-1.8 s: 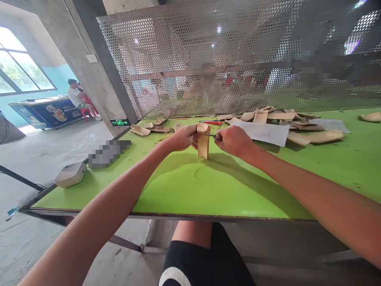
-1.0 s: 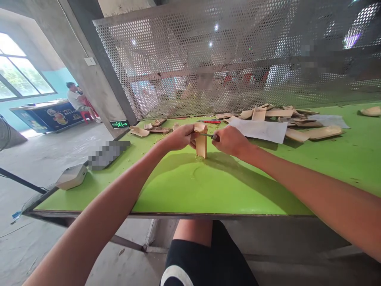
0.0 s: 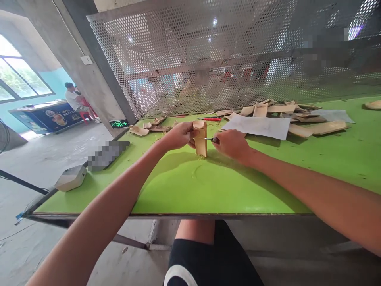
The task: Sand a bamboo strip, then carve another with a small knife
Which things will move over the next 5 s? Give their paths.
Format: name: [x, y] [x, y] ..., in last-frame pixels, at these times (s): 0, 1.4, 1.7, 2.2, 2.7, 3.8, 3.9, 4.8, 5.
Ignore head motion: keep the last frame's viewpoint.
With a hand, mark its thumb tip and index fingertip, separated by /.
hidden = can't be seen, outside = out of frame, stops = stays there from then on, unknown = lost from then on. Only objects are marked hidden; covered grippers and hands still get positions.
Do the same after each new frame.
small knife with dark red handle: [214, 140] [215, 145] [215, 145] [214, 146] [212, 150] [214, 143] [215, 143] [216, 149] [218, 148]
left hand: [199, 134]/[200, 135] [200, 134]/[202, 132] [200, 133]/[202, 131] [198, 132]/[199, 131] [193, 131]/[193, 134] [195, 133]/[198, 130] [195, 133]/[198, 130] [190, 136]/[190, 133] [192, 135]/[192, 133]
right hand: [215, 142]/[218, 142] [215, 148]/[218, 150] [216, 148]/[219, 150] [216, 150]/[219, 152] [215, 153]/[217, 153] [217, 145]/[220, 148] [216, 147]/[221, 149] [220, 152]/[223, 152] [221, 151]/[225, 152]

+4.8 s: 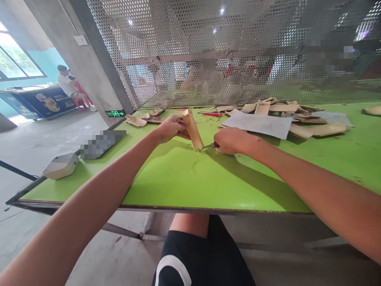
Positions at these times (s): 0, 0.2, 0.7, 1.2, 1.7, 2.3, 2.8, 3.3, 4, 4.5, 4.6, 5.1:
curved bamboo strip: [193, 130] [193, 129] [198, 133] [200, 133] [200, 133] [201, 133] [200, 132] [198, 131] [190, 131] [194, 132] [196, 132] [203, 137]
small knife with dark red handle: [214, 145] [217, 143] [213, 129] [214, 133] [213, 143] [214, 139] [213, 142] [212, 142] [210, 145] [220, 135] [221, 131] [221, 124]
left hand: [189, 129]/[190, 126] [191, 128]/[191, 126] [199, 128]/[199, 127] [201, 129]/[205, 125] [201, 129]/[202, 127] [201, 127]/[204, 126] [199, 126]/[204, 125] [199, 126]/[200, 124] [190, 124]/[189, 129] [198, 125]/[193, 130] [199, 125]/[196, 128] [205, 130]/[203, 131]
right hand: [219, 147]/[221, 147] [220, 147]/[223, 148] [213, 132]/[214, 134] [215, 137]/[217, 139] [214, 145]/[217, 147] [215, 141]/[217, 143] [215, 144]/[217, 147] [214, 145]/[215, 148] [214, 147]/[215, 149] [220, 140]/[225, 144] [220, 136]/[225, 140] [218, 127]/[224, 133]

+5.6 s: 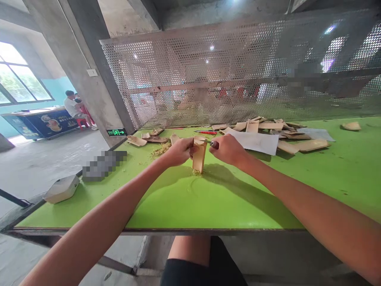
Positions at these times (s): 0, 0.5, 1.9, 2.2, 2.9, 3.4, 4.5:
curved bamboo strip: [199, 156] [198, 156] [196, 155] [198, 155] [195, 155] [194, 150] [192, 154]
small knife with dark red handle: [213, 144] [212, 147] [207, 157] [211, 147] [208, 159] [213, 144] [210, 146]
left hand: [196, 149]/[196, 151] [197, 152]/[203, 148] [194, 153]/[196, 150] [194, 152]/[196, 150] [193, 153]/[194, 150] [196, 144]/[196, 143] [213, 149]/[196, 149]
right hand: [213, 149]/[217, 153] [212, 153]/[216, 156] [208, 160]/[210, 164] [210, 150]/[213, 155] [211, 159]/[214, 163] [206, 147]/[213, 151] [207, 146]/[210, 152]

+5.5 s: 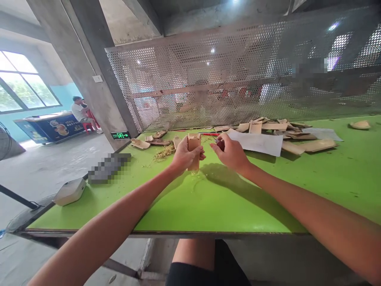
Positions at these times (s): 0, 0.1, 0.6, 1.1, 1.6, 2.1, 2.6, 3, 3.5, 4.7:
curved bamboo strip: [194, 153] [195, 152] [202, 157] [203, 157] [198, 151] [179, 137] [185, 138] [191, 138] [198, 151] [203, 158]
small knife with dark red handle: [220, 143] [220, 144] [221, 138] [223, 139] [223, 137] [213, 165] [217, 150] [217, 146] [222, 145] [215, 146]
left hand: [205, 146]/[197, 143] [203, 147]/[198, 142] [210, 159]/[207, 142] [208, 155]/[208, 135] [201, 149]/[197, 132] [181, 133]/[171, 124] [185, 130]/[175, 127] [189, 129]/[177, 130] [202, 148]/[195, 136] [199, 151]/[208, 137]
right hand: [212, 144]/[215, 143] [212, 146]/[217, 147] [210, 142]/[214, 140] [212, 141]/[212, 138] [215, 139]/[218, 139] [202, 174]/[204, 174] [204, 151]/[209, 149] [206, 149]/[209, 150] [216, 150]/[218, 150] [216, 148]/[217, 152]

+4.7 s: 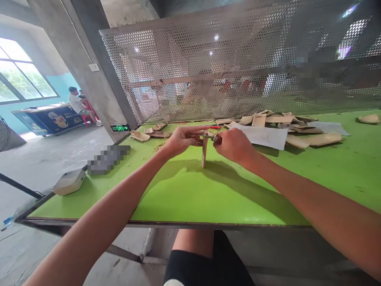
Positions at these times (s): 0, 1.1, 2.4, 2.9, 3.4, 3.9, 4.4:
small knife with dark red handle: [216, 139] [219, 142] [213, 144] [210, 144] [210, 145] [208, 155] [208, 153]
left hand: [200, 143]/[210, 129] [202, 136]/[206, 129] [202, 131]/[206, 129] [203, 130]/[205, 132] [202, 131]/[203, 132] [203, 132]/[204, 131] [200, 130]/[200, 132]
right hand: [217, 141]/[218, 145] [218, 148]/[222, 151] [213, 147]/[215, 150] [211, 144]/[213, 147] [210, 146]/[212, 150] [209, 155]/[211, 157] [209, 155]/[211, 157]

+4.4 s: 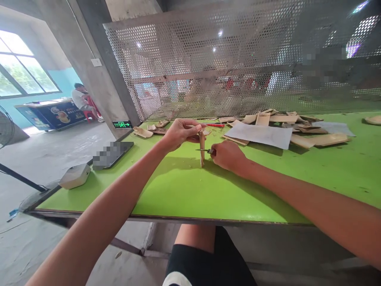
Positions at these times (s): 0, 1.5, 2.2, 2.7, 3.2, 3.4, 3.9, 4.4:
small knife with dark red handle: [211, 151] [216, 140] [212, 152] [214, 142] [212, 144] [212, 142] [210, 157] [211, 143]
right hand: [212, 152]/[214, 155] [215, 143]/[218, 147] [214, 149]/[216, 152] [214, 143]/[215, 147] [211, 144]/[213, 149] [213, 143]/[214, 147] [214, 154]/[213, 157] [211, 143]/[212, 147]

